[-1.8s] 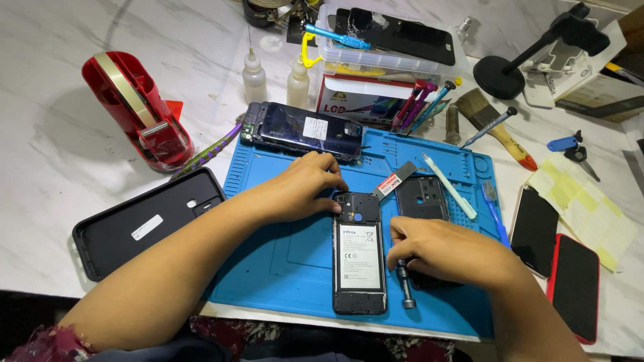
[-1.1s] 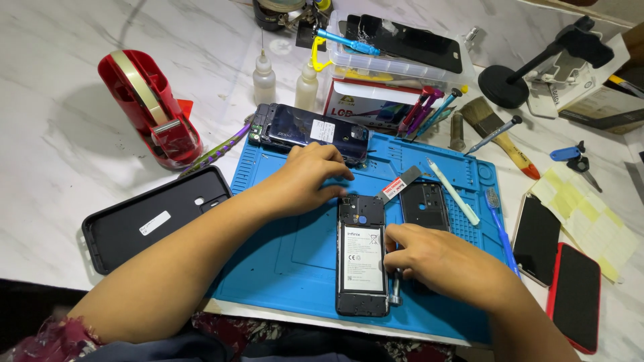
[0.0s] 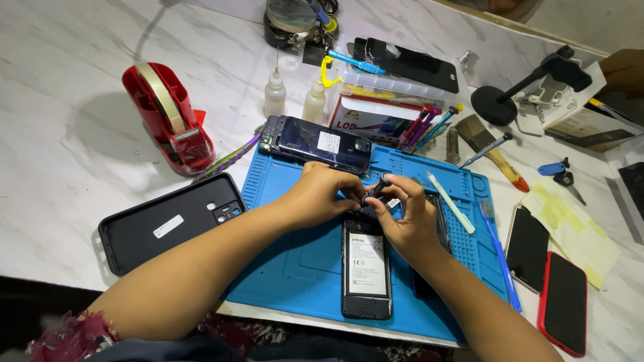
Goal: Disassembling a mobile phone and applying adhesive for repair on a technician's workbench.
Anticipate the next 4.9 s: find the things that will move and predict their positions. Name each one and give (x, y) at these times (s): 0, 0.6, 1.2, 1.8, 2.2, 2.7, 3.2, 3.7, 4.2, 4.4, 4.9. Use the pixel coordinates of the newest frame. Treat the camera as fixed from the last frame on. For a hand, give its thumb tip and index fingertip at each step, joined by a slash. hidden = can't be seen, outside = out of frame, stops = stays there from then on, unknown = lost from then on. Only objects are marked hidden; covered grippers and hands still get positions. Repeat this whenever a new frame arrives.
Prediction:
gray metal precision screwdriver: (375, 190) (373, 194) (371, 195) (373, 190) (375, 186) (374, 187) (373, 188) (373, 189) (380, 185) (384, 184) (406, 203)
left hand: (360, 208)/(359, 199) (359, 209)/(360, 201) (347, 208)/(352, 197) (346, 208)/(347, 196) (345, 209)/(347, 197) (344, 209)/(348, 198) (345, 209)/(348, 197) (344, 209)/(349, 197) (350, 211)/(350, 201) (353, 210)/(350, 206) (366, 204)/(354, 202)
right hand: (368, 198)/(386, 175) (365, 202)/(386, 184) (360, 207)/(385, 182) (367, 199)/(390, 175) (369, 198)/(387, 170) (367, 198)/(390, 170) (359, 204)/(389, 170) (360, 200)/(384, 166) (373, 197)/(396, 161) (374, 197)/(404, 161) (398, 217)/(400, 192)

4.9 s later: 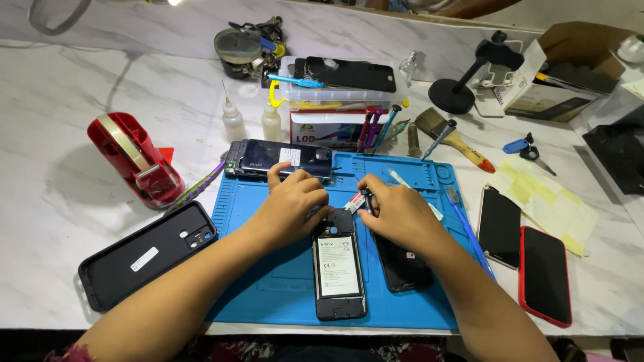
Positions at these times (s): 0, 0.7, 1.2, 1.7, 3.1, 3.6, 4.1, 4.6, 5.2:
opened Infinix phone with exposed battery: (337, 264) (337, 264) (337, 264) (337, 264) (337, 264) (341, 256) (337, 229) (339, 235) (339, 236)
gray metal precision screwdriver: (368, 200) (391, 171) (343, 221) (248, 221) (186, 218) stops
flat metal pry tool with red label: (358, 201) hidden hidden (363, 198) (356, 205) (362, 203) (375, 182) hidden hidden
small black phone speaker cover: (341, 309) (341, 309) (341, 309) (341, 309) (341, 309) (346, 303) (331, 280) stops
left hand: (331, 207)/(319, 207) (394, 211)/(376, 199) (332, 251)/(328, 260) (241, 238)/(232, 246) (315, 265)/(314, 238) (328, 242)/(321, 201) (327, 192)/(339, 186) (317, 198)/(336, 186) (318, 194)/(341, 197)
right hand: (364, 215)/(362, 191) (386, 168)/(399, 142) (376, 203)/(364, 179) (370, 187)/(368, 181) (360, 210)/(360, 201) (362, 209)/(364, 202) (373, 189)/(369, 179) (376, 189)/(374, 189) (370, 190)/(368, 193)

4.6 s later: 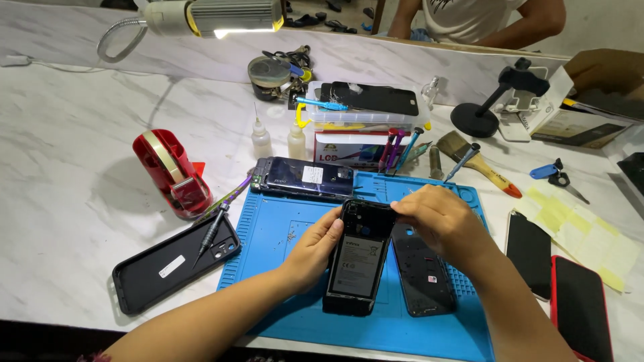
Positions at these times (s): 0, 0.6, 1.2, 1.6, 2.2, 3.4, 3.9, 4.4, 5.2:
left hand: (338, 219)/(357, 207) (338, 216)/(361, 219) (334, 213)/(380, 235) (334, 214)/(379, 236) (329, 211)/(378, 234) stops
right hand: (397, 212)/(395, 212) (391, 214)/(389, 216) (387, 216)/(384, 214) (397, 223)/(391, 211) (388, 225)/(384, 221) (389, 221)/(387, 214) (389, 228)/(394, 223) (389, 230)/(395, 225) (391, 227)/(393, 217)

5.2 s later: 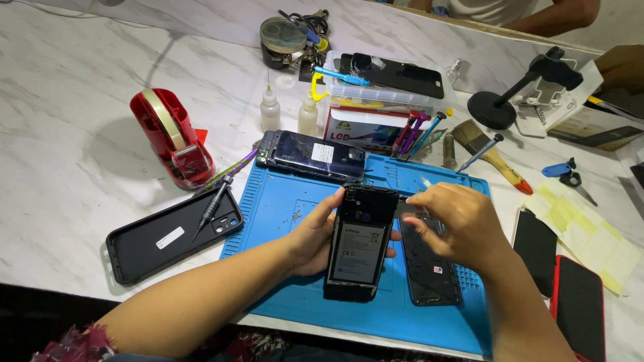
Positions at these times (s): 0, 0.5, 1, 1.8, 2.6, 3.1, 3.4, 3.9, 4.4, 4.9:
opened Infinix phone with exposed battery: (359, 243) (362, 245) (360, 244) (361, 243) (365, 250) (355, 237) (354, 242) (353, 254) (348, 255) (346, 244)
flat metal pry tool with red label: (406, 198) (410, 201) (408, 200) (411, 228) (413, 239) (397, 218) stops
small black phone speaker cover: (349, 293) (349, 293) (348, 292) hidden (370, 289) stops
left hand: (342, 190)/(392, 218) (345, 191)/(394, 223) (342, 191)/(392, 222) (332, 241)/(391, 228) (338, 250)/(393, 238) (319, 211)/(386, 217) (322, 194)/(387, 213) (336, 189)/(389, 225) (330, 188)/(382, 225) (323, 183)/(381, 208)
right hand: (406, 214)/(410, 204) (404, 217)/(415, 214) (404, 221)/(413, 218) (407, 224)/(415, 217) (417, 239)/(424, 245) (400, 219)/(396, 211) (404, 216)/(402, 209) (396, 224)/(401, 220) (388, 221)/(395, 216) (397, 226)/(399, 218)

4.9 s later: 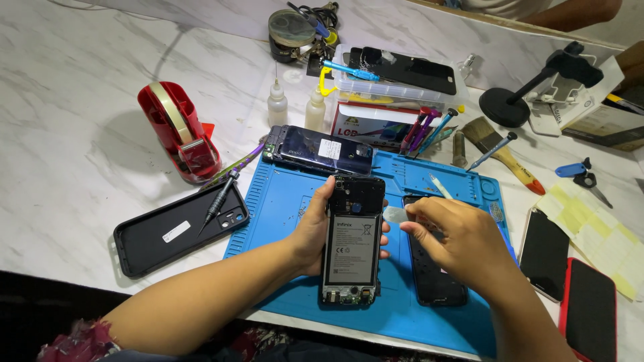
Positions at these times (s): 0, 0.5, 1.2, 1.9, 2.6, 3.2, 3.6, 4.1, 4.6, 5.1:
opened Infinix phone with exposed battery: (353, 241) (358, 246) (358, 247) (355, 255) (349, 251) (351, 254) (351, 260) (347, 263) (349, 254) (349, 247)
flat metal pry tool with red label: (401, 216) (407, 208) (406, 207) (402, 220) (400, 222) (400, 222) (399, 226) (391, 223) (393, 217) (371, 230)
left hand: (331, 179)/(389, 206) (346, 191)/(394, 221) (347, 193)/(364, 173) (365, 197)/(372, 196) (351, 189)/(357, 190) (354, 193)/(364, 191) (356, 195)/(364, 194) (359, 196)/(361, 198) (352, 186)/(356, 193) (346, 187)/(348, 189)
right hand: (406, 224)/(408, 217) (391, 217)/(398, 184) (394, 208)/(391, 195) (384, 214)/(381, 196) (403, 234)/(401, 216) (397, 237)/(391, 214) (391, 232)/(391, 219) (388, 227)/(386, 220) (398, 227)/(396, 218) (377, 240)/(376, 227)

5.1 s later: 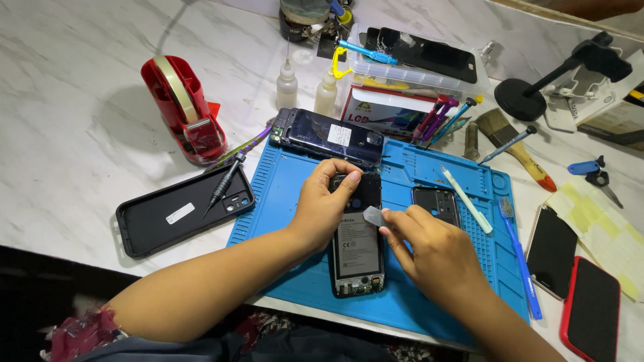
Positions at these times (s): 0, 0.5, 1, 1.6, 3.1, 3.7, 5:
opened Infinix phone with exposed battery: (356, 235) (364, 235) (360, 223) (360, 223) (362, 222) (361, 223) (309, 141)
flat metal pry tool with red label: (380, 219) (381, 221) (378, 216) (377, 216) (362, 232) (361, 233) (371, 223)
left hand: (357, 173)/(359, 176) (349, 171)/(377, 170) (333, 170)/(363, 155) (333, 172)/(363, 156) (335, 180)/(370, 170) (338, 181)/(371, 169) (252, 107)/(271, 82)
right hand: (386, 230)/(385, 216) (386, 233)/(385, 222) (371, 222)/(378, 209) (370, 221)/(380, 212) (364, 243)/(374, 235) (365, 245)/(372, 234) (372, 235)/(377, 219)

